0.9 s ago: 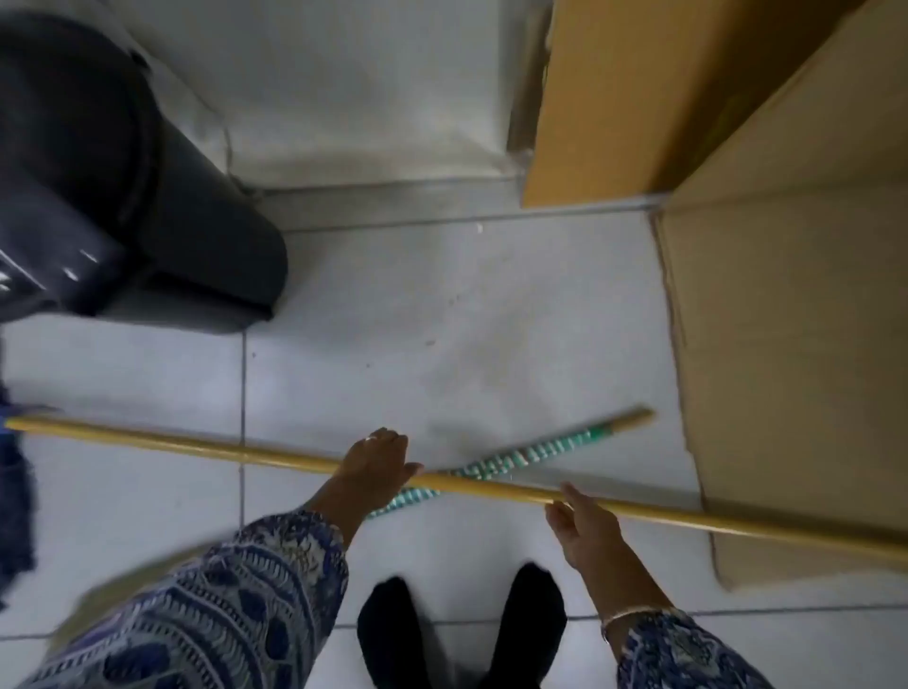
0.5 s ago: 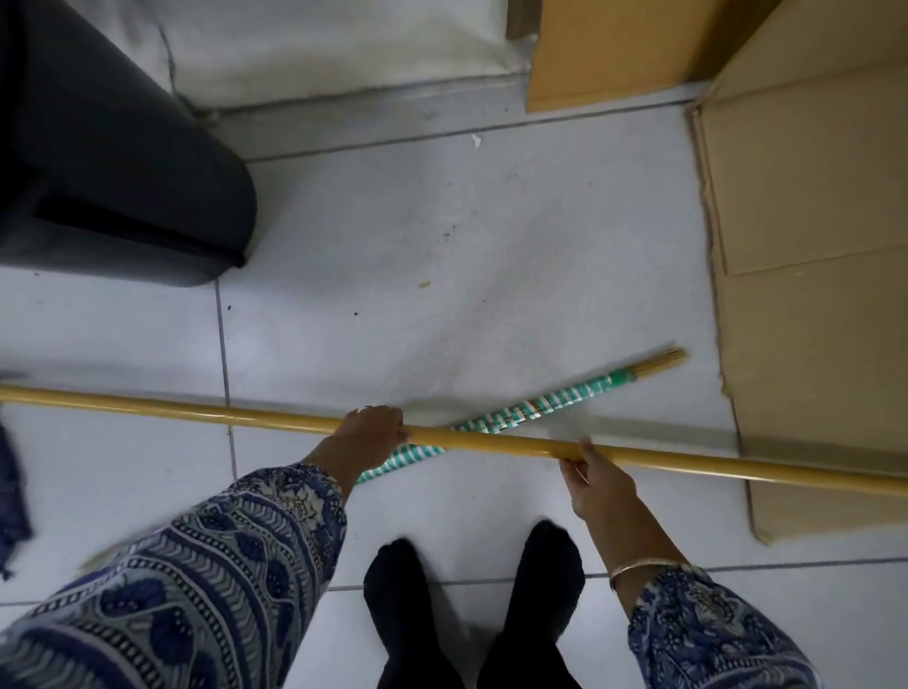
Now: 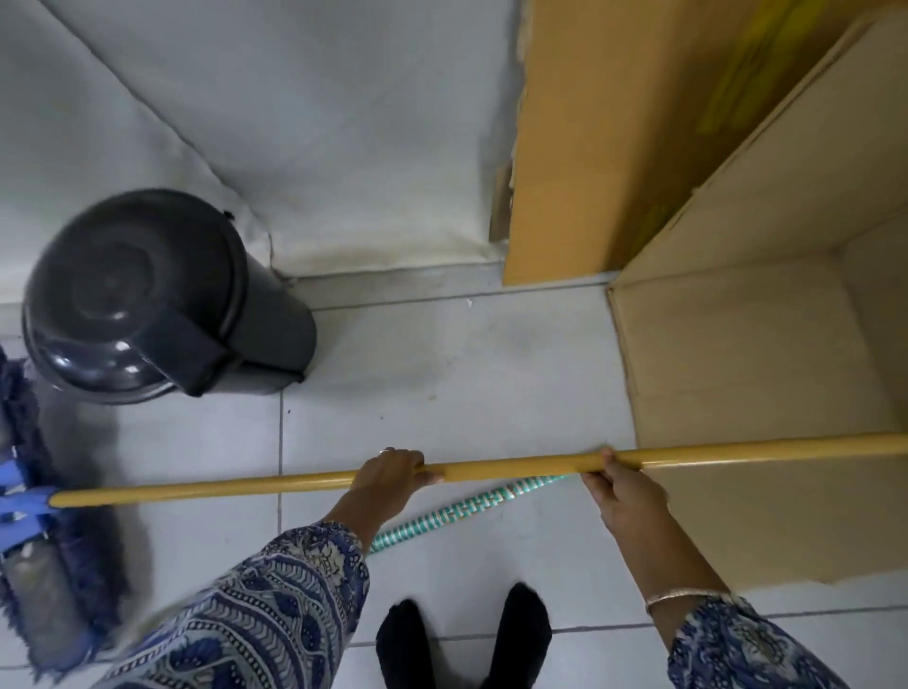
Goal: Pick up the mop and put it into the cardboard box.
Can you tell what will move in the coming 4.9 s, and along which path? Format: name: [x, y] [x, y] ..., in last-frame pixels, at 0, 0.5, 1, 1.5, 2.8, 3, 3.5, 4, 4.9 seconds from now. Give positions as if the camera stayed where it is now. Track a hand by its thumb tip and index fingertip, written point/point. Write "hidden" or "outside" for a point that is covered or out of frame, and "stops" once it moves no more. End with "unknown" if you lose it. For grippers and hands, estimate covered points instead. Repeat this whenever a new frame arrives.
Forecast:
blue flat mop with yellow handle: [475, 470] [674, 175] hidden hidden hidden hidden outside outside outside

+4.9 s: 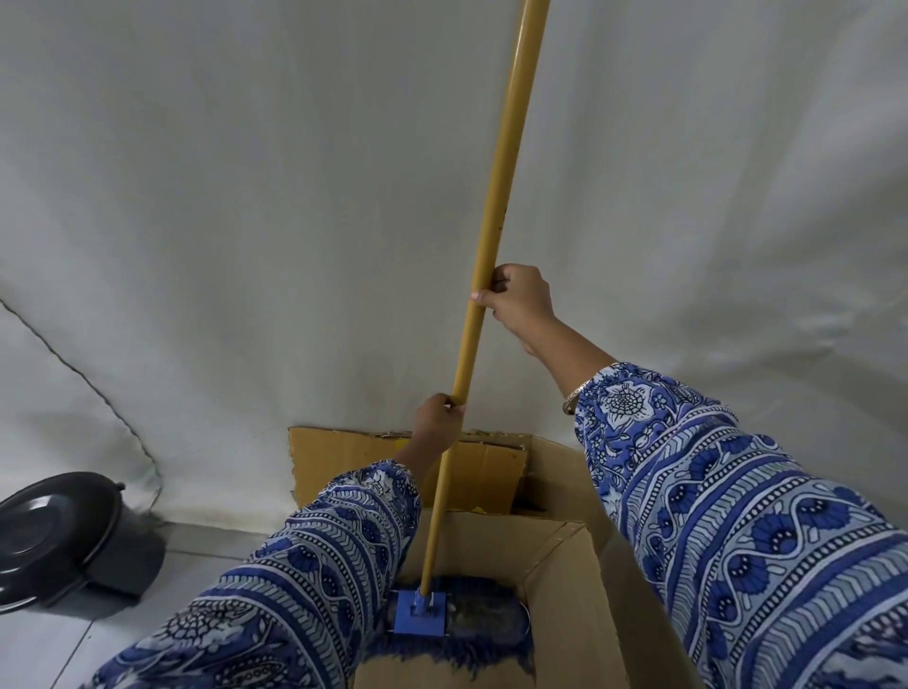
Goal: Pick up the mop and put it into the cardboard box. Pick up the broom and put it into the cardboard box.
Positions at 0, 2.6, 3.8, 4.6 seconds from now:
blue flat mop with yellow handle: [465, 365] [457, 427] stops
grass broom with green striped handle: hidden outside [521, 596] [574, 552]
left hand: [459, 404]/[452, 403] outside [522, 614]/[516, 606] [564, 566]/[561, 555]
right hand: [474, 295]/[483, 287] outside [585, 513]/[588, 510] [610, 494]/[613, 487]

